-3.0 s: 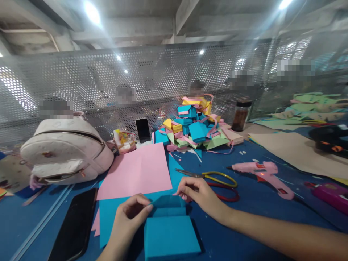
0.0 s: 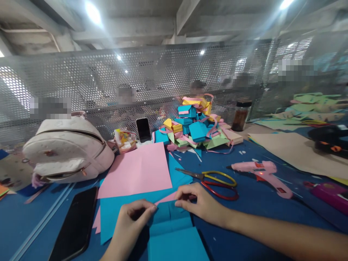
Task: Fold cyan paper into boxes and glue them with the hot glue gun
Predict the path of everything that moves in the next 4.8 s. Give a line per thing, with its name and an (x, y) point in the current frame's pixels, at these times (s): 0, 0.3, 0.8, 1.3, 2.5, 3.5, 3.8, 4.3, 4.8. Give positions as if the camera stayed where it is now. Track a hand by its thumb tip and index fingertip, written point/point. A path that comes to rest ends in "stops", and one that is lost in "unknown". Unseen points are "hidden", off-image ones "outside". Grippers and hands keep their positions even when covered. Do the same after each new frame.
cyan folded paper box: (173, 234) (176, 234) (171, 237) (175, 227) (169, 232) (166, 235) (166, 237) (166, 234) (167, 234)
left hand: (156, 205)/(156, 214) (160, 209)/(161, 210) (161, 209)/(163, 224) (156, 204)/(160, 194) (160, 210)/(163, 209) (158, 211)/(161, 214) (160, 214)/(162, 217) (159, 212)/(165, 210) (159, 209)/(166, 209)
right hand: (174, 203)/(177, 206) (174, 204)/(176, 208) (175, 227)/(168, 209) (176, 192)/(188, 205) (179, 206)/(180, 212) (177, 211)/(180, 218) (176, 221)/(176, 220) (176, 223)/(177, 223) (178, 208)/(186, 220)

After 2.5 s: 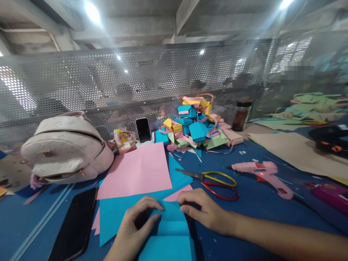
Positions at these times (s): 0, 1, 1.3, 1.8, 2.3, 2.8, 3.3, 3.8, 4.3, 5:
left hand: (159, 211)/(163, 210) (158, 212)/(160, 215) (160, 216)/(162, 219) (158, 214)/(165, 211) (158, 210)/(165, 210) (154, 207)/(154, 202) (157, 208)/(158, 209) (162, 218)/(165, 209) (158, 209)/(161, 210) (160, 221)/(159, 226)
right hand: (179, 207)/(180, 213) (177, 212)/(180, 219) (176, 222)/(176, 221) (176, 225)/(177, 224) (178, 210)/(186, 221) (175, 203)/(186, 216) (176, 210)/(184, 220) (176, 218)/(175, 218) (176, 213)/(176, 220) (176, 223)/(175, 224)

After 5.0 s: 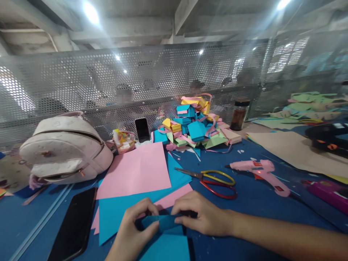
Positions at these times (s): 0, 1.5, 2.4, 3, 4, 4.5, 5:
cyan folded paper box: (166, 239) (172, 245) (174, 254) (174, 251) (175, 243) (174, 239) (174, 240)
left hand: (159, 220)/(158, 224) (158, 229)/(182, 218) (170, 239)/(174, 244) (164, 226)/(173, 226) (161, 224)/(176, 221) (153, 218)/(174, 218) (151, 212)/(169, 213)
right hand: (175, 222)/(173, 222) (177, 241)/(182, 232) (177, 258)/(180, 243) (177, 256)/(178, 243) (172, 234)/(176, 230) (172, 225)/(176, 226) (172, 227)/(177, 227)

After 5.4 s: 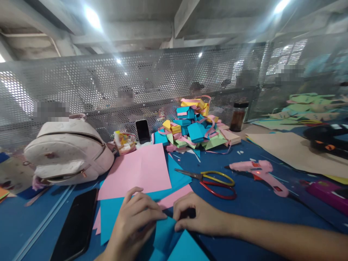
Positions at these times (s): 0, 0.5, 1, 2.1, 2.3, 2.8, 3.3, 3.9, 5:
cyan folded paper box: (175, 241) (175, 243) (176, 251) (176, 240) (177, 241) (177, 241) (178, 244) (177, 241) (179, 239)
left hand: (156, 213)/(167, 218) (157, 219)/(172, 223) (160, 228)/(179, 233) (163, 223)/(171, 207) (163, 221)/(171, 214) (160, 220)/(173, 221) (163, 231)/(186, 234) (159, 219)/(174, 215) (166, 224)/(174, 216)
right hand: (173, 231)/(176, 231) (173, 231)/(174, 230) (173, 243)/(175, 239) (171, 221)/(175, 221) (171, 221)/(175, 223) (172, 224)/(176, 225) (172, 228)/(177, 227) (173, 218)/(176, 220) (173, 217)/(178, 219)

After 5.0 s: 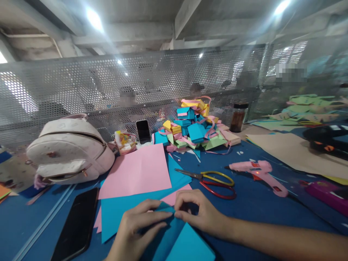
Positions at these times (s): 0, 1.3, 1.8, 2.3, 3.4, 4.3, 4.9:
cyan folded paper box: (179, 236) (164, 238) (164, 238) (167, 237) (166, 229) (164, 235) (163, 235)
left hand: (166, 222)/(175, 214) (162, 207)/(164, 198) (161, 208)/(164, 204) (165, 216)/(163, 210) (157, 201)/(153, 212) (160, 205)/(161, 208) (158, 202)/(157, 210)
right hand: (173, 215)/(178, 218) (175, 212)/(171, 206) (176, 217)/(175, 215) (175, 206)/(175, 207) (176, 212)/(165, 187) (175, 210)/(164, 199) (176, 214)/(164, 198)

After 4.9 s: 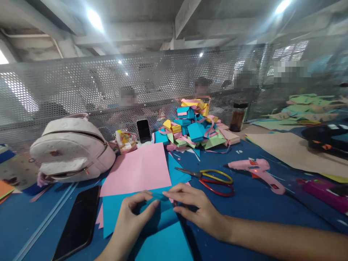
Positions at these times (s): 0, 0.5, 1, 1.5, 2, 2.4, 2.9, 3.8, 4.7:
cyan folded paper box: (163, 229) (163, 229) (165, 228) (165, 230) (168, 229) (168, 230) (167, 236) (166, 232) (166, 226)
left hand: (158, 199)/(157, 206) (159, 198)/(158, 202) (159, 199)/(160, 201) (161, 203)/(163, 202) (162, 204)/(165, 195) (163, 206)/(167, 205) (168, 212)/(170, 213) (171, 231)/(170, 227) (171, 225)/(169, 222)
right hand: (175, 209)/(164, 194) (175, 211)/(163, 193) (174, 215)/(164, 192) (173, 215)/(163, 196) (173, 209)/(163, 192) (174, 208)/(163, 193) (174, 215)/(163, 205) (172, 223)/(176, 225) (168, 227)/(175, 216)

